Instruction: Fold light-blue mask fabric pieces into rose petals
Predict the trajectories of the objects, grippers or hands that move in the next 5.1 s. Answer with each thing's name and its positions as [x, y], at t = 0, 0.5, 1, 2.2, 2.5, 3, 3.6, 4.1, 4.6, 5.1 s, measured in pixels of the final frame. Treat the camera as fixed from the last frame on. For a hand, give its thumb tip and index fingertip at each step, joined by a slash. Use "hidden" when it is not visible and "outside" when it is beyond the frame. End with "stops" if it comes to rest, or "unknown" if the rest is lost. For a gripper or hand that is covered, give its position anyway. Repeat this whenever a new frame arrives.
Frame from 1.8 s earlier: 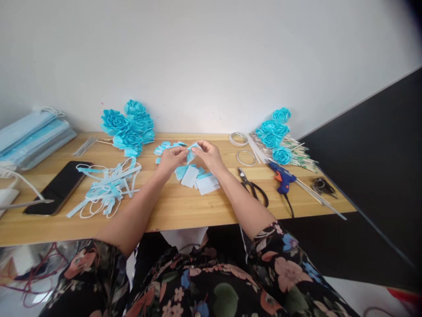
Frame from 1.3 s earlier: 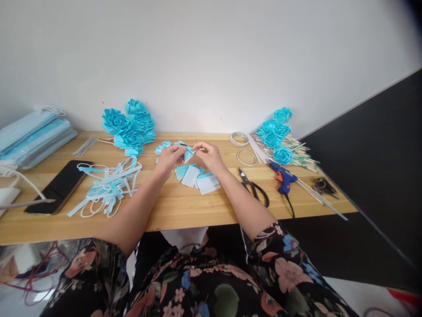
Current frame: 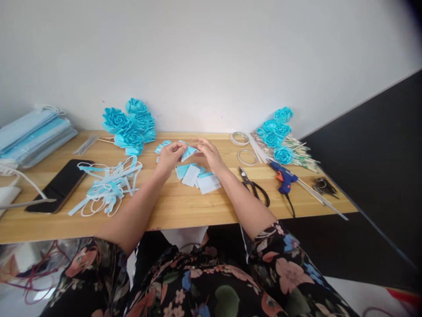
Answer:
light-blue mask fabric piece: [188, 152] [194, 147] [193, 146] [189, 143] [189, 143] [194, 146] stops
right hand: [196, 146]/[191, 142] [194, 147]/[196, 151] [195, 145]/[196, 150] [193, 147]/[194, 147] [194, 147]/[194, 149] [193, 147]/[194, 149] [195, 145]/[195, 149] [192, 147]/[194, 152] [201, 138]/[198, 146] [195, 144]/[196, 150]

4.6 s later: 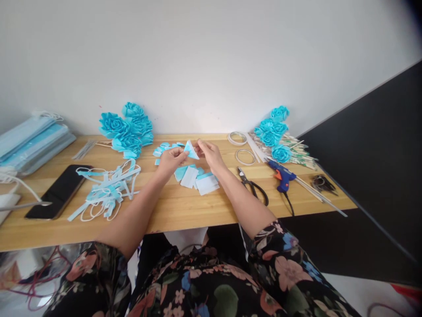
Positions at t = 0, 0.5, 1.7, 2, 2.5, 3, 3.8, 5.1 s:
left hand: [191, 153]/[185, 159] [185, 145]/[185, 156] [192, 155]/[186, 160] [189, 152]/[183, 158] [181, 145]/[182, 152] [190, 150]/[185, 156] [186, 147]/[181, 154] [189, 149]/[185, 156]
right hand: [197, 139]/[195, 148] [191, 146]/[193, 151] [194, 143]/[194, 149] [189, 148]/[191, 154] [194, 145]/[195, 150] [189, 149]/[191, 154] [189, 154]/[187, 151] [188, 152]/[186, 149]

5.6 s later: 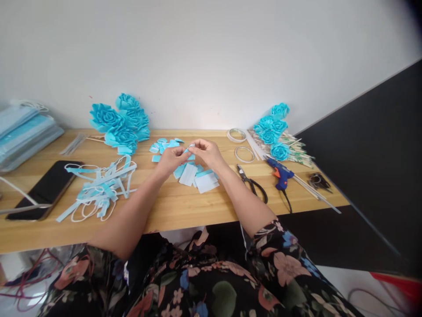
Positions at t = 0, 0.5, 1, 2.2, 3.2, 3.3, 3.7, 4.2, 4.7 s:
left hand: [194, 153]/[185, 160] [193, 151]/[186, 157] [192, 149]/[184, 155] [191, 149]/[185, 155] [190, 149]/[185, 155] [190, 149]/[185, 155] [188, 144]/[184, 151] [186, 145]/[183, 150] [179, 141]/[180, 147]

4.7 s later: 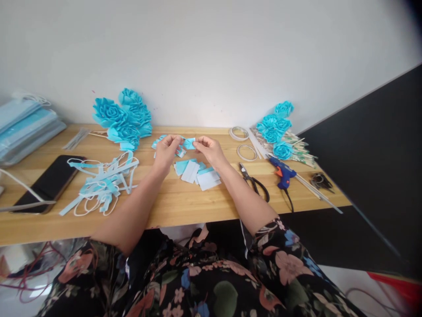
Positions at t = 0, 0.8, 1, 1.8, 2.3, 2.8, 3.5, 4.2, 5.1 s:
left hand: [182, 138]/[182, 144] [190, 141]/[184, 146] [185, 139]/[180, 145] [189, 140]/[186, 148] [189, 143]/[185, 150] [191, 147]/[187, 151] stops
right hand: [193, 143]/[194, 145] [191, 145]/[192, 147] [192, 144]/[193, 145] [191, 145]/[192, 147] [190, 147]/[190, 148] [191, 145]/[193, 148] [191, 145]/[193, 149] [215, 125]/[212, 129] [246, 168]/[243, 169]

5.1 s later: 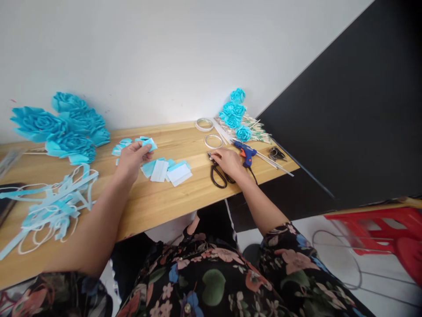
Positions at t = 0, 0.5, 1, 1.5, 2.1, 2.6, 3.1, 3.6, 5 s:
light-blue mask fabric piece: [150, 144] [150, 144] [152, 144] [159, 149] [155, 148] [156, 147] [156, 148] [156, 148] [160, 144]
small white tape piece: hidden hidden [214, 156] [167, 145] [156, 144] [157, 144] [156, 144] [157, 145] hidden
left hand: [152, 146]/[149, 149] [152, 145]/[149, 148] [154, 146]/[151, 149] [162, 149]/[158, 154] [159, 147]/[155, 154] [158, 147]/[155, 152] [158, 147]/[156, 152] stops
right hand: [214, 156]/[212, 157] [214, 159]/[213, 161] [218, 156]/[216, 157] [173, 145]/[167, 147] [163, 146]/[157, 147] [163, 146]/[157, 146] [162, 147]/[157, 147] [163, 147]/[157, 148] [165, 144]/[161, 136]

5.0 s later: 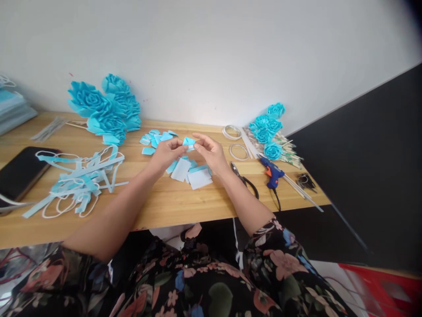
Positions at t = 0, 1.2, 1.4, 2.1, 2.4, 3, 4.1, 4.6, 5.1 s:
small white tape piece: hidden hidden hidden [229, 152] [199, 133] [193, 142] stops
right hand: [194, 145]/[191, 135] [237, 169]/[235, 169] [236, 166]/[234, 166] [232, 152]/[229, 152] [202, 135]/[198, 136] [197, 143]/[193, 143] [195, 144]/[191, 144] [195, 146]/[188, 145] [199, 140]/[194, 130]

